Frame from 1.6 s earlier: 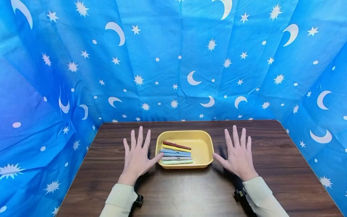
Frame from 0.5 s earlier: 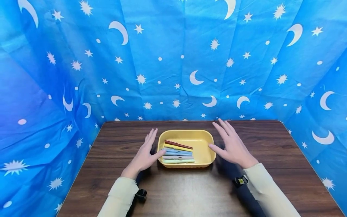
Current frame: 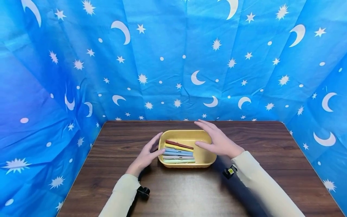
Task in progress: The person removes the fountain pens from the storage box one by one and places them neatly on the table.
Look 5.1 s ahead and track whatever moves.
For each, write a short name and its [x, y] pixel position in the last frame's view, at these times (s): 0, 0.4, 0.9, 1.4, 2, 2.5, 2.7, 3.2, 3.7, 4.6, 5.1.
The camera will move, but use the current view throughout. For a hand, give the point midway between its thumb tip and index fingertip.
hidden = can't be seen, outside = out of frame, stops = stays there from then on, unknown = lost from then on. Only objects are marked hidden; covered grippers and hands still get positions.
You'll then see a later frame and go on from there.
right hand: [188, 132] [180, 129] [173, 132] [171, 137] [173, 144] [176, 145] [177, 145] [180, 146] [180, 146] [181, 142] [180, 139]

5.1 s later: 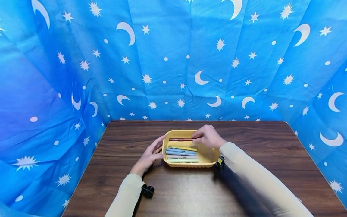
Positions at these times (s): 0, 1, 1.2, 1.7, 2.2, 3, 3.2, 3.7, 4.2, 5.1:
dark red fountain pen: [184, 140] [197, 134] [201, 133] [215, 130] [229, 130] [233, 136] [233, 137] stops
right hand: [184, 139] [198, 134] [202, 133] [215, 129] [227, 130] [231, 135] [230, 136] stops

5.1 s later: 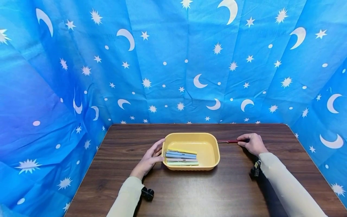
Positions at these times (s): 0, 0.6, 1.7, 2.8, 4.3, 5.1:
right hand: [229, 140] [229, 140] [214, 127] [183, 130] [180, 148] [181, 151]

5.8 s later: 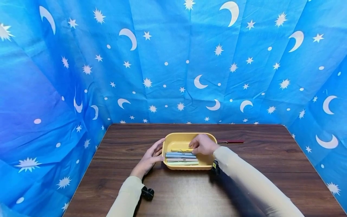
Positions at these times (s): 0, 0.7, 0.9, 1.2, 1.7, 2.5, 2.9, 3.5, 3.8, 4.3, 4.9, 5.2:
yellow fountain pen: [185, 150] [187, 146] [188, 145] [189, 144] [194, 141] [210, 135] [220, 133] [233, 137] [235, 140] [232, 146] stops
right hand: [183, 148] [184, 146] [185, 145] [186, 143] [192, 140] [208, 135] [218, 134] [231, 137] [233, 141] [230, 144] stops

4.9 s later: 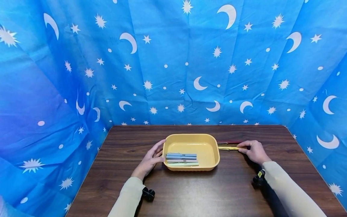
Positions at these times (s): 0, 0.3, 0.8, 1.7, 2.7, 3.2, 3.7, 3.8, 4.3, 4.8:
right hand: [229, 147] [229, 147] [229, 147] [230, 148] [233, 146] [234, 135] [217, 131] [214, 130] [201, 130] [191, 132]

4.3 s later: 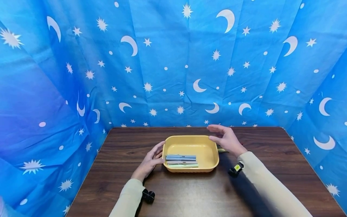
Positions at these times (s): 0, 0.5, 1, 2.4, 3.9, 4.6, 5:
right hand: [200, 132] [190, 134] [181, 137] [178, 151] [179, 156] stops

